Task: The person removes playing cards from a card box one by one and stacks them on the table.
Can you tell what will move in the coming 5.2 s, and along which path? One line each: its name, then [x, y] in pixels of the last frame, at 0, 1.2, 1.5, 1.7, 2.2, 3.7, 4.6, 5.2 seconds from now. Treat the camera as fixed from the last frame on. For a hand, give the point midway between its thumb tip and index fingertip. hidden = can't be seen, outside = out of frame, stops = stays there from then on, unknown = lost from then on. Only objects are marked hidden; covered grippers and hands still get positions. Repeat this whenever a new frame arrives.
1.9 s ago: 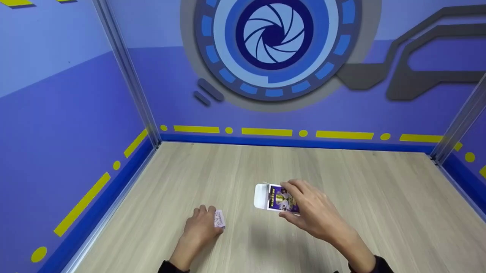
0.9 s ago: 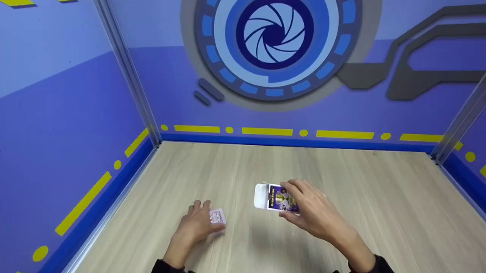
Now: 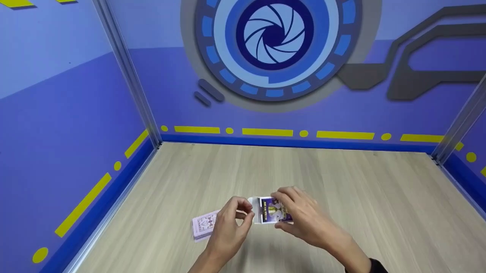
purple playing card box: [273, 210] [266, 217] [269, 214] [271, 210] [272, 210] [279, 199] stops
pink-backed playing card: hidden hidden [247, 213] [246, 211] [247, 211] [208, 207] [214, 219] [214, 219]
left hand: [255, 212] [252, 212] [247, 206] [245, 203] [251, 214] [210, 212] [216, 225] [217, 225]
right hand: [275, 214] [267, 221] [269, 218] [270, 214] [272, 214] [282, 204] stops

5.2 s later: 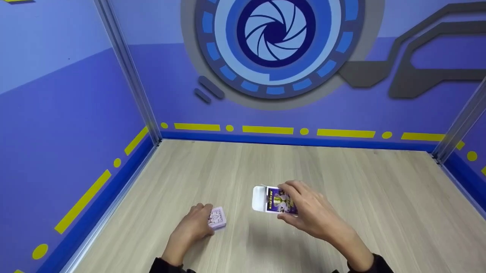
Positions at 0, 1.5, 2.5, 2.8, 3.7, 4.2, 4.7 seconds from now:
purple playing card box: [278, 199] [275, 204] [267, 218] [266, 220] [269, 215] stops
pink-backed playing card: [214, 217] [202, 221] stops
left hand: [217, 223] [249, 207] [255, 217] [254, 220] [245, 210] stops
right hand: [281, 205] [278, 207] [268, 222] [268, 223] [269, 220] [268, 220] [270, 216]

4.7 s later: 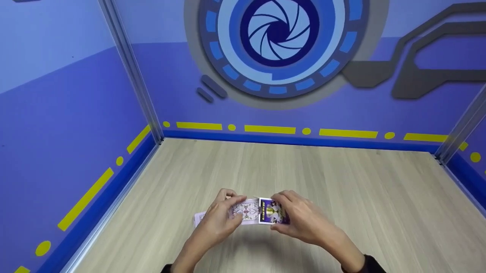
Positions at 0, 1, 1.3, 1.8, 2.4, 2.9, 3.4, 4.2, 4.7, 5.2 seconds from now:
purple playing card box: [272, 212] [274, 201] [274, 200] [274, 202] [274, 203] [274, 203] [274, 204] [273, 204] [270, 210] [267, 213]
pink-backed playing card: [245, 211] [214, 193] [211, 202] [218, 213] [220, 218] [222, 218] [206, 219] stops
left hand: [246, 207] [215, 196] [214, 207] [216, 217] [218, 222] [225, 220] [224, 220] [242, 202] [254, 209] [255, 213]
right hand: [272, 216] [278, 204] [278, 203] [278, 205] [277, 205] [277, 206] [276, 207] [276, 208] [271, 213] [268, 216]

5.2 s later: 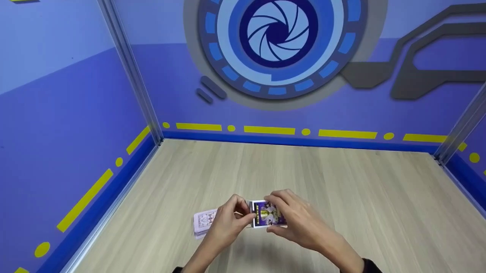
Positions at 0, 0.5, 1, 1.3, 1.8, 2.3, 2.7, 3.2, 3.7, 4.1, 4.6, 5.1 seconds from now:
purple playing card box: [267, 214] [266, 214] [271, 208] [275, 205] [272, 207] [273, 203] stops
pink-backed playing card: hidden [249, 214] [246, 208] [245, 205] [246, 207] [232, 198] [214, 190] [209, 201] [214, 212] [215, 216] stops
left hand: [254, 214] [253, 215] [250, 205] [247, 206] [251, 211] [235, 201] [216, 193] [210, 205] [213, 217] [215, 222] stops
right hand: [267, 217] [267, 218] [271, 213] [274, 210] [273, 211] [276, 208] stops

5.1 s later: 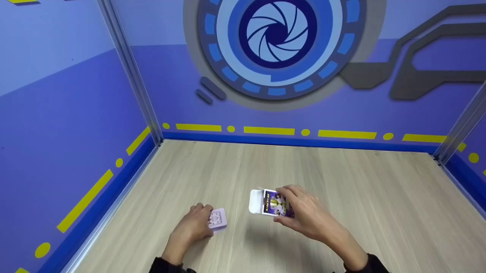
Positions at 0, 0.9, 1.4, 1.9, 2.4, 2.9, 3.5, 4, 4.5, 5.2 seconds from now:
purple playing card box: [275, 202] [274, 206] [269, 214] [269, 214] [273, 208] [273, 208] [277, 201] stops
pink-backed playing card: [216, 218] [205, 219] [205, 219] [205, 219] [205, 219] [205, 219] [205, 219] [205, 219] hidden hidden
pink-backed playing card: hidden hidden hidden [243, 212] [236, 206] [235, 207] [216, 195] [208, 204] [212, 213] [216, 216]
left hand: [216, 224] [257, 210] [257, 213] [256, 213] [246, 206] [252, 213] [224, 202] [211, 210] [212, 219] [218, 223]
right hand: [277, 208] [277, 210] [270, 217] [270, 218] [273, 213] [273, 212] [279, 207] stops

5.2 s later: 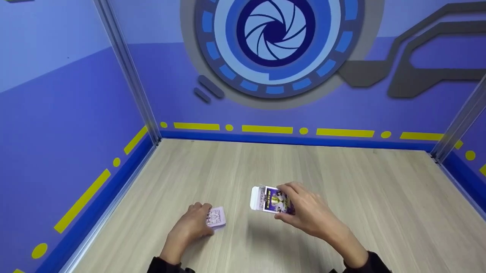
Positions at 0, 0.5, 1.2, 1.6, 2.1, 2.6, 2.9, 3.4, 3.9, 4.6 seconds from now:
purple playing card box: [276, 200] [275, 200] [275, 203] [270, 211] [267, 214] [271, 208] [275, 203] [273, 205] [275, 199] [275, 199]
pink-backed playing card: [214, 217] [202, 219] stops
pink-backed playing card: [261, 199] [261, 200] [260, 204] [254, 212] [250, 216] [246, 208] [245, 204] [246, 206] [221, 194] [210, 205]
left hand: [216, 222] [222, 220] [250, 207] [253, 212] [253, 212] [249, 205] [244, 201] [249, 209] [223, 196] [212, 210]

